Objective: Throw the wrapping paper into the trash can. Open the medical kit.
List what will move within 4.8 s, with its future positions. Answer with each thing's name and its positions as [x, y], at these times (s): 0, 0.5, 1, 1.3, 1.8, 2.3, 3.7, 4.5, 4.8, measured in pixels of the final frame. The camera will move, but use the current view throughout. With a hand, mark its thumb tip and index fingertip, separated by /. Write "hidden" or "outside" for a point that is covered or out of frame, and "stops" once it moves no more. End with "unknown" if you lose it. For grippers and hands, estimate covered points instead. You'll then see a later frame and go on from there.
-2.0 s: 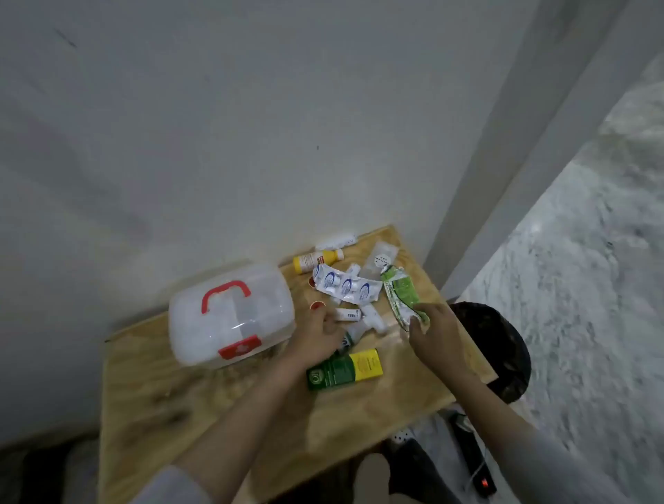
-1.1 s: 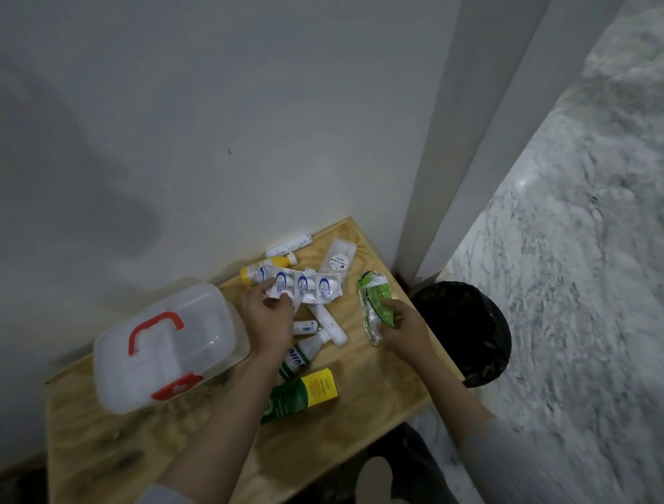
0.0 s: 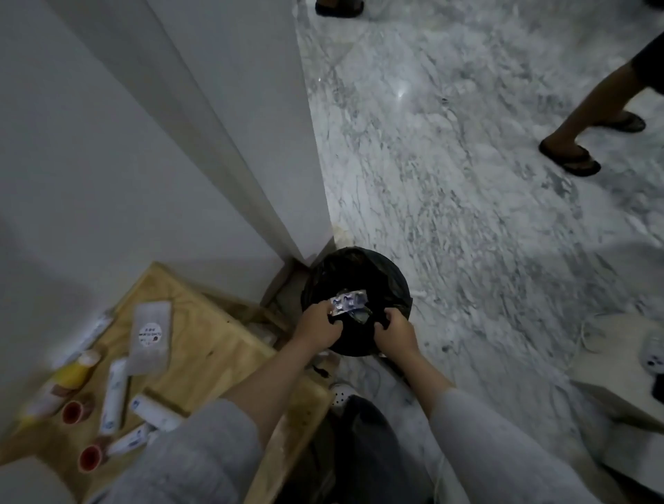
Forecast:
white and blue wrapper strip: [349, 302] [309, 332] hidden hidden hidden hidden hidden hidden hidden
white medical kit with red handle: [31, 485] [31, 485] [31, 485] [31, 485] [17, 467] [6, 467] [2, 467] [16, 448] [24, 441]
left hand: [341, 321]/[336, 310] [273, 343]/[270, 322] outside outside outside outside outside outside outside
right hand: [377, 323]/[384, 312] [317, 330]/[321, 314] outside outside outside outside outside outside outside

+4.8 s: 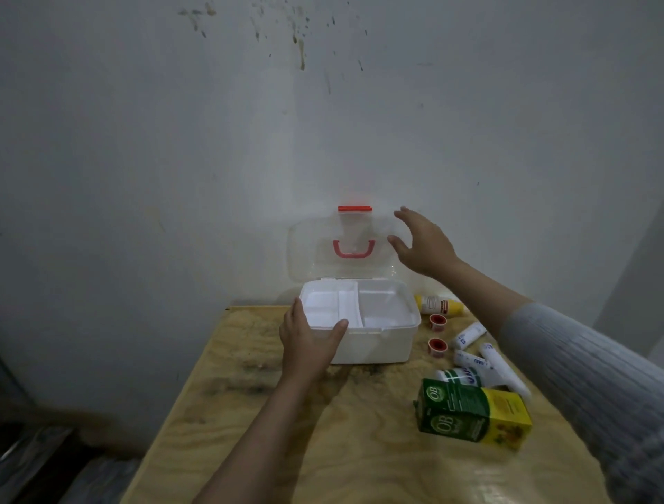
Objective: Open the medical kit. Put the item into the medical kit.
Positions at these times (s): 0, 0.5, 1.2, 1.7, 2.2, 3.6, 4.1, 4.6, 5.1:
green and yellow medicine box: [473, 414] [472, 413] [458, 408] [447, 424] [431, 314] [365, 312] [370, 315] stops
right hand: [391, 237]/[397, 213] [498, 404]/[491, 374] [498, 435]/[489, 404] [489, 432]/[476, 403] [458, 335]/[463, 295] [364, 324]/[362, 302] [420, 286]/[419, 275] [497, 335]/[493, 325] [522, 330]/[527, 331]

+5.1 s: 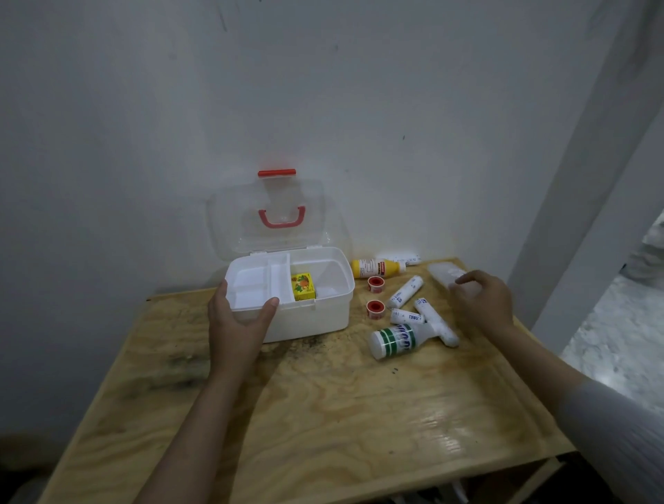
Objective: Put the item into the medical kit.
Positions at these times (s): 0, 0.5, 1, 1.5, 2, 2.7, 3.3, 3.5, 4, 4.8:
clear plastic packet with round label: [452, 277] [341, 253] [304, 279] [306, 280] [300, 280] [297, 281] [297, 281] [297, 281] [297, 281] hidden
white bottle with green label: [399, 340] [399, 340] [399, 340] [399, 340] [399, 340] [399, 340] [400, 334] [397, 329] [377, 274] [303, 286]
right hand: [453, 284]/[457, 284] [359, 258]/[358, 254] [315, 291]/[311, 282] [299, 288]/[305, 274] [302, 287]/[301, 276] [409, 311]/[405, 298] [433, 342]/[421, 324] [430, 331]/[423, 321] [414, 260]/[415, 252] [314, 278]/[310, 270]

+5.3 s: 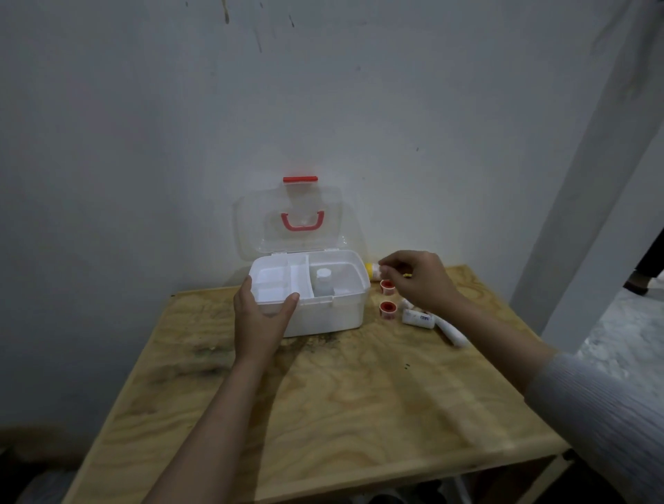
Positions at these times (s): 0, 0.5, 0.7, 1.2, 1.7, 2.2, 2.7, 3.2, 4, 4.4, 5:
long white gauze roll: [450, 330] [443, 319] [433, 318] [420, 305] [426, 310] [424, 277] [348, 275] stops
long white gauze roll: [418, 291] [418, 291] [418, 291] [411, 291] [423, 298] [422, 263] [341, 271] [337, 276] [338, 270] stops
red and white tape roll: [388, 310] [388, 310] [388, 310] [388, 310] [388, 310] [388, 310] [388, 310] [388, 310] [383, 307] [378, 300] [379, 300]
right hand: [385, 269]/[380, 265] [445, 339]/[447, 325] [448, 330]/[443, 318] [427, 311]/[423, 304] [432, 322]/[433, 310] [429, 290]/[433, 278] [358, 268]/[351, 261] [346, 272]/[337, 264] [384, 308]/[382, 293] [375, 303]/[377, 292] [380, 308]/[383, 304]

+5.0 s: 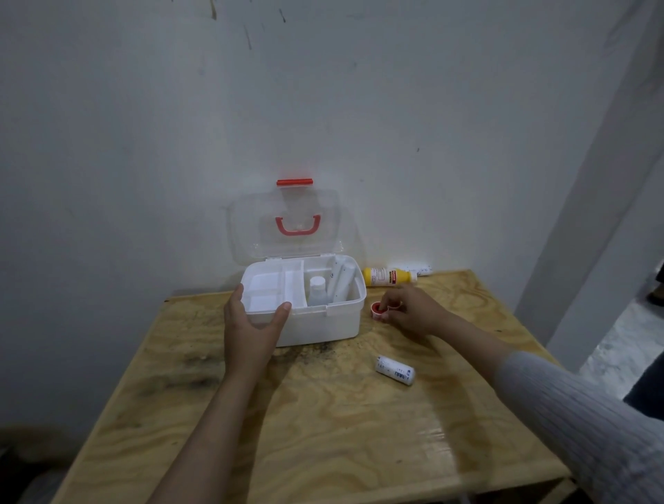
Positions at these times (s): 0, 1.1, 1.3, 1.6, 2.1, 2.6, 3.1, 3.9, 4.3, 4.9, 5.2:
red and white tape roll: [378, 310] [254, 274] [253, 282] stops
red and white tape roll: [392, 304] [270, 263] [270, 272] stops
short white gauze roll: [394, 370] [394, 370] [394, 370] [394, 370] [391, 371] [355, 316] [269, 294] [261, 301] stops
yellow bottle with white cap: [389, 276] [389, 276] [389, 276] [389, 276] [389, 276] [389, 276] [389, 276] [389, 276] [390, 277] [394, 273] [393, 245]
right hand: [379, 317]/[382, 312] [252, 278]/[259, 269] [253, 285]/[258, 278] [272, 267]/[270, 261] [394, 370]/[393, 357] [358, 327]/[360, 314] [283, 286]/[274, 277] [380, 252]/[371, 247] [421, 284]/[412, 269] [416, 267]/[416, 263] [418, 229]/[417, 222]

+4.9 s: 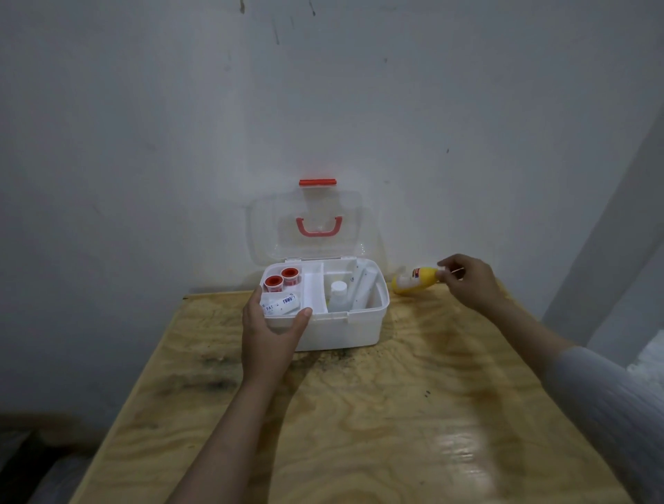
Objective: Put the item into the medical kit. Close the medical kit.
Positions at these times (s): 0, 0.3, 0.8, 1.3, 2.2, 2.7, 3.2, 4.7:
yellow bottle with white cap: [416, 279] [419, 252] [371, 293] [368, 298] stops
long white gauze roll: [430, 278] [430, 278] hidden hidden [423, 276] [354, 246] [312, 288] [310, 289]
left hand: [306, 310]/[262, 284] [306, 309]/[262, 284] [306, 309]/[262, 283] [306, 310]/[262, 284] [305, 310]/[262, 285] [306, 309]/[262, 282] [307, 309]/[263, 282] [310, 309]/[250, 274]
right hand: [440, 273]/[440, 269] [447, 236]/[446, 228] [375, 276]/[373, 270] [394, 271]/[393, 267] [437, 280]/[437, 275] [360, 249]/[360, 238] [316, 275]/[311, 270] [339, 245]/[343, 226]

